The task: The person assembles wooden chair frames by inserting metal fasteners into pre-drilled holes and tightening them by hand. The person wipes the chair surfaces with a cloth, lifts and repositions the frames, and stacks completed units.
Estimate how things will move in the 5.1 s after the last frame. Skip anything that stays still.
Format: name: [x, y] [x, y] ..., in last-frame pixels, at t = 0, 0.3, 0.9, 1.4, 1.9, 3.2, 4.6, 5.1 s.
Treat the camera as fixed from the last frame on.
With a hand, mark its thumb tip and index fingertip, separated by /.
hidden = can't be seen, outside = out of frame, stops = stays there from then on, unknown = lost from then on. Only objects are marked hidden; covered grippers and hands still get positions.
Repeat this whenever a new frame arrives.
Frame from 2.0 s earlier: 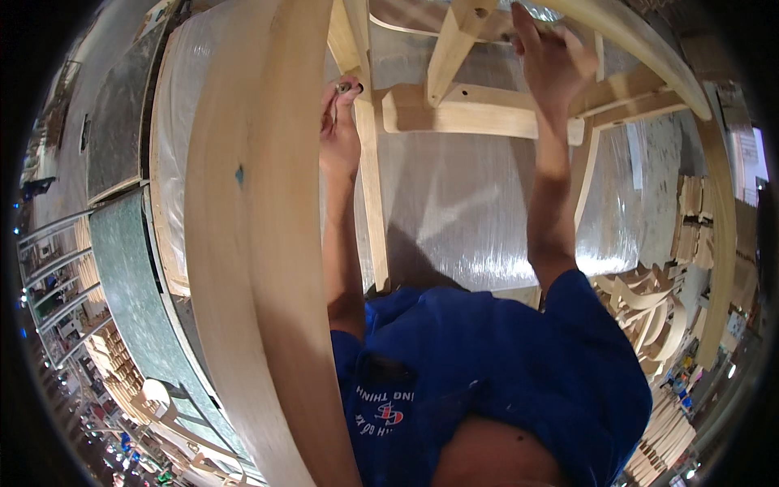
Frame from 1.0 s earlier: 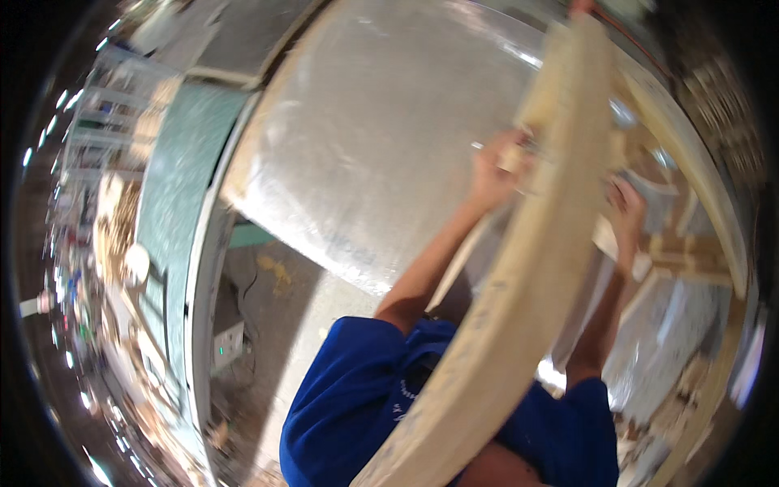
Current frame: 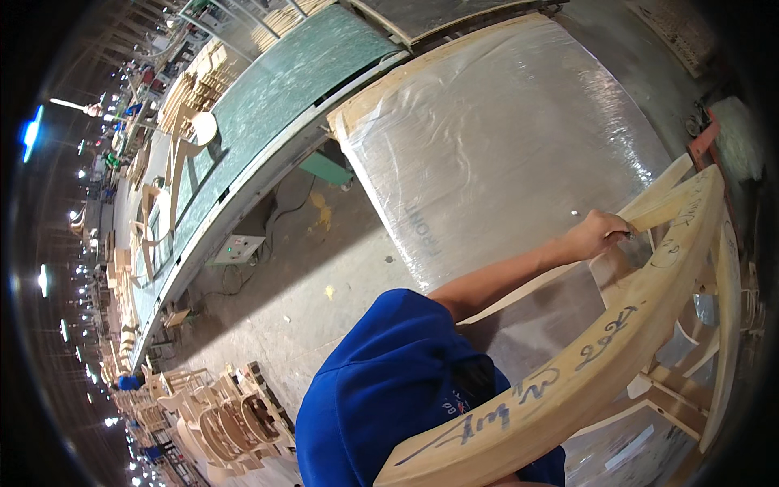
metal T-handle wrench: [623, 234] [618, 238] [636, 237] [626, 239] [618, 234] [631, 240] [531, 173] [508, 173]
left hand: [626, 244]/[633, 234] [625, 244]/[632, 231] [620, 235]/[625, 229] [617, 240]/[624, 232] [623, 244]/[630, 229] [615, 240]/[615, 228] [533, 186]/[524, 168] [572, 300]/[575, 295]
right hand: [659, 299]/[666, 293] [655, 294]/[657, 306] [658, 293]/[657, 300] [656, 298]/[659, 296] [659, 299]/[666, 290] [654, 296]/[652, 294] [656, 296]/[650, 295] [665, 300]/[659, 297]

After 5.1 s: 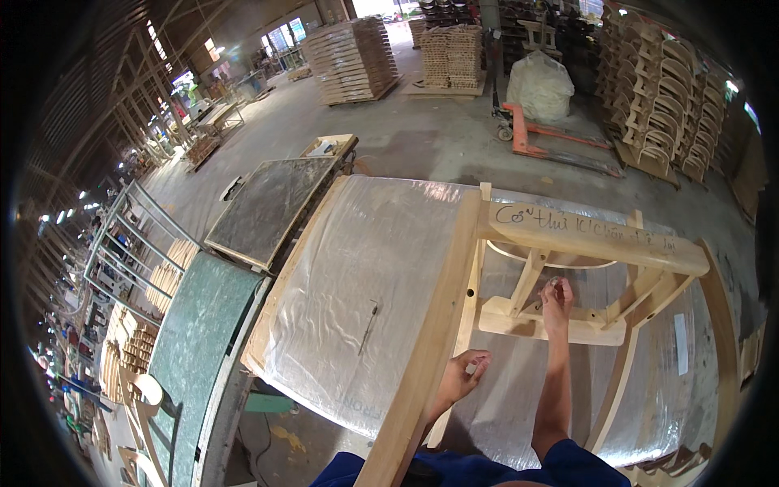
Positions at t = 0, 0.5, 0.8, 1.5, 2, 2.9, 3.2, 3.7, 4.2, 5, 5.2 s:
wooden chair-front jig with handwriting: [590, 243] [590, 243] [590, 243] [515, 411] [362, 324] hidden hidden hidden hidden hidden hidden
wooden chair back frame: [545, 326] [545, 326] [545, 326] [545, 326] [545, 326] outside [655, 449] hidden hidden hidden hidden
L-shaped hex key: [548, 292] [469, 358] [455, 366] [416, 385] [384, 399] hidden hidden hidden hidden hidden hidden
left hand: [486, 361]/[486, 355] [479, 365]/[490, 366] [406, 335]/[424, 339] [378, 405]/[391, 394] [251, 288]/[253, 280] unknown
right hand: [554, 280]/[548, 284] [531, 348]/[527, 343] [722, 392]/[714, 369] [633, 469]/[644, 446] [404, 398]/[420, 389] unknown

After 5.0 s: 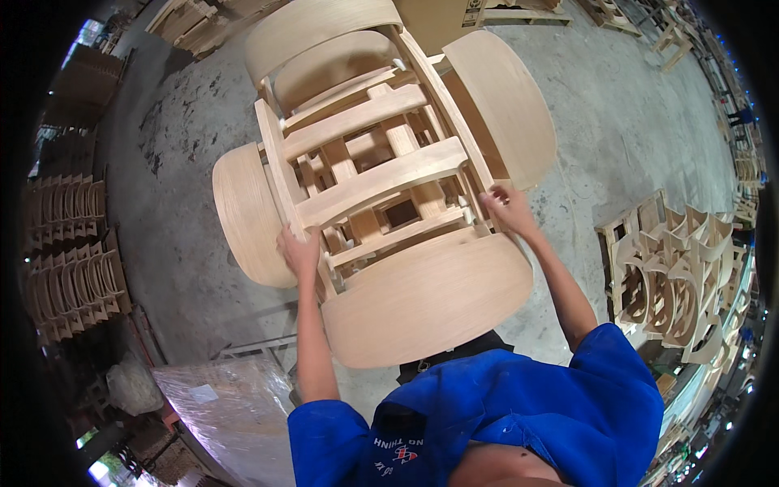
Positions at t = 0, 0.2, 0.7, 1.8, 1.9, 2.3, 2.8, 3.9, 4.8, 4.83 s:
left hand: [315, 230]/[287, 228] [318, 267]/[298, 263] [314, 268]/[310, 269] [316, 271]/[315, 272] [317, 271]/[316, 272] [313, 271]/[311, 268] [344, 259]/[340, 255] [549, 454]/[549, 448] outside outside
right hand: [475, 202]/[483, 196] [480, 204]/[485, 191] [474, 202]/[474, 190] [476, 201]/[479, 193] [478, 201]/[479, 193] [470, 204]/[473, 199] [467, 199]/[473, 195] outside/[494, 485] outside outside

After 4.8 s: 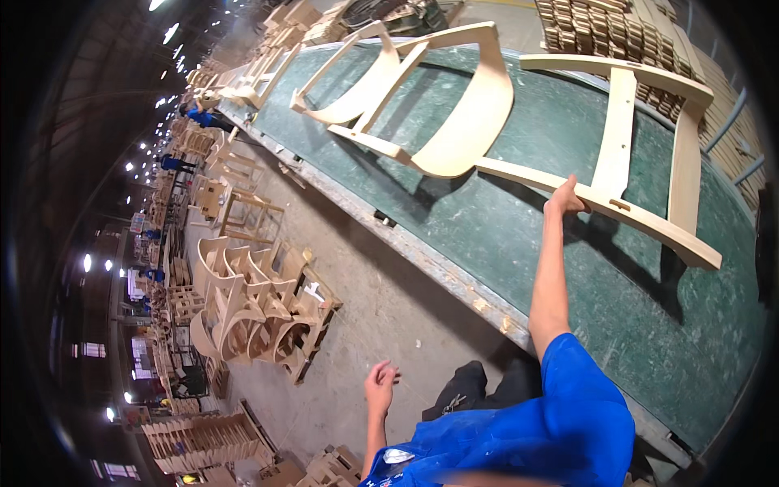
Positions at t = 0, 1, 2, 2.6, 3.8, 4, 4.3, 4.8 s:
wooden chair back frame: [617, 134] [580, 373] outside outside hidden hidden hidden hidden
left hand: [388, 376]/[385, 368] [542, 267]/[538, 286] outside outside unknown
right hand: [569, 180]/[571, 198] [548, 477]/[556, 471] outside outside outside unknown

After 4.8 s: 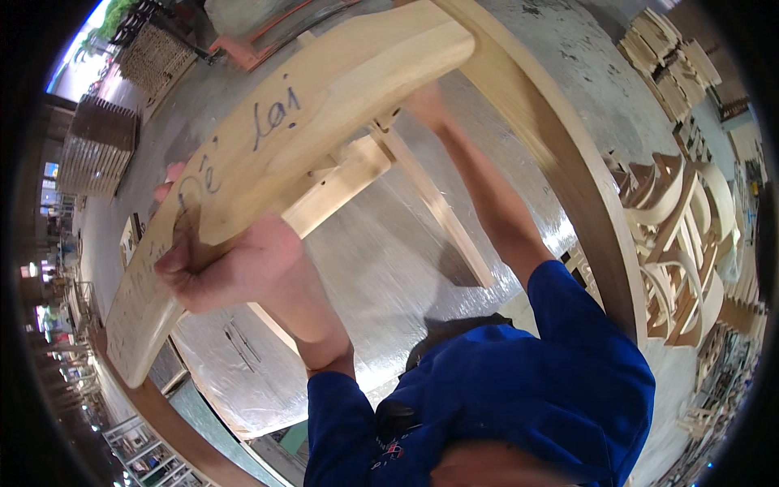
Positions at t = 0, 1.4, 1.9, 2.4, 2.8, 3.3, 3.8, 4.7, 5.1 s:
wooden chair-front jig with handwriting: [274, 152] [233, 218] [304, 134] stops
metal T-handle wrench: [237, 348] hidden [239, 341] [329, 253] [388, 115] [375, 111] stops
L-shaped hex key: [248, 341] hidden [245, 343] [350, 284] [272, 198] [278, 173] [288, 173] [291, 166] [289, 159]
left hand: [170, 245]/[160, 189] [230, 318]/[213, 331] [232, 332]/[236, 324] [332, 257]/[340, 243] [288, 195]/[290, 190] [289, 172]/[295, 171] [296, 169]/[291, 168] [293, 163]/[292, 160] [293, 161]/[292, 157]
right hand: [379, 76]/[382, 57] [409, 55]/[408, 38] [342, 103]/[368, 71] [339, 258]/[330, 254] [406, 121]/[401, 106] [385, 110]/[395, 103] [381, 115]/[381, 101] stops

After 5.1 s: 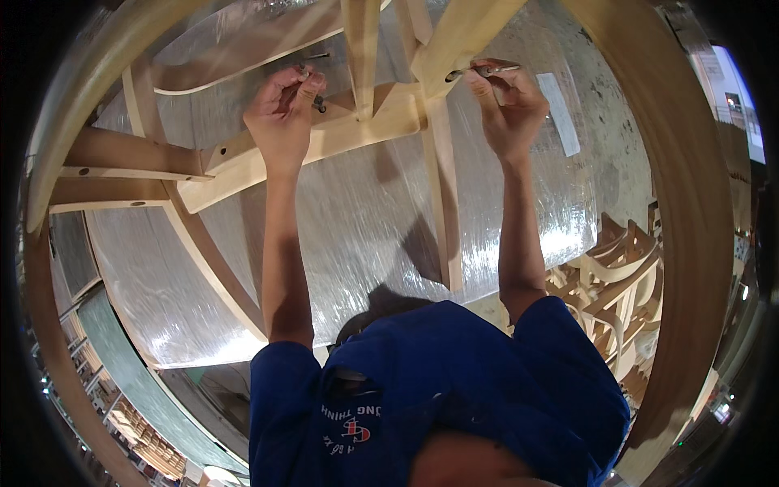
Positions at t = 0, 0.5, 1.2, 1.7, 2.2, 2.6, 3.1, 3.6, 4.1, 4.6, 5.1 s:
L-shaped hex key: [309, 73] [308, 76] [310, 70] [306, 73] [313, 82] [321, 84] [302, 68] [303, 77] [308, 87] [301, 85] [274, 56]
left hand: [310, 77]/[311, 69] [338, 98]/[315, 71] [319, 81]/[292, 58] [305, 73]/[286, 55] [309, 68]/[317, 66] [337, 68]/[324, 61] [281, 55]/[278, 46] [276, 72]/[270, 60] [303, 59]/[308, 41] [288, 89]/[292, 86] [283, 64]/[269, 66]
right hand: [470, 78]/[477, 70] [487, 87]/[475, 70] [462, 76]/[481, 77] [458, 75]/[483, 75] [466, 88]/[475, 73] [457, 76]/[483, 83] [466, 81]/[485, 80] [453, 79]/[473, 74] [461, 81]/[472, 69] stops

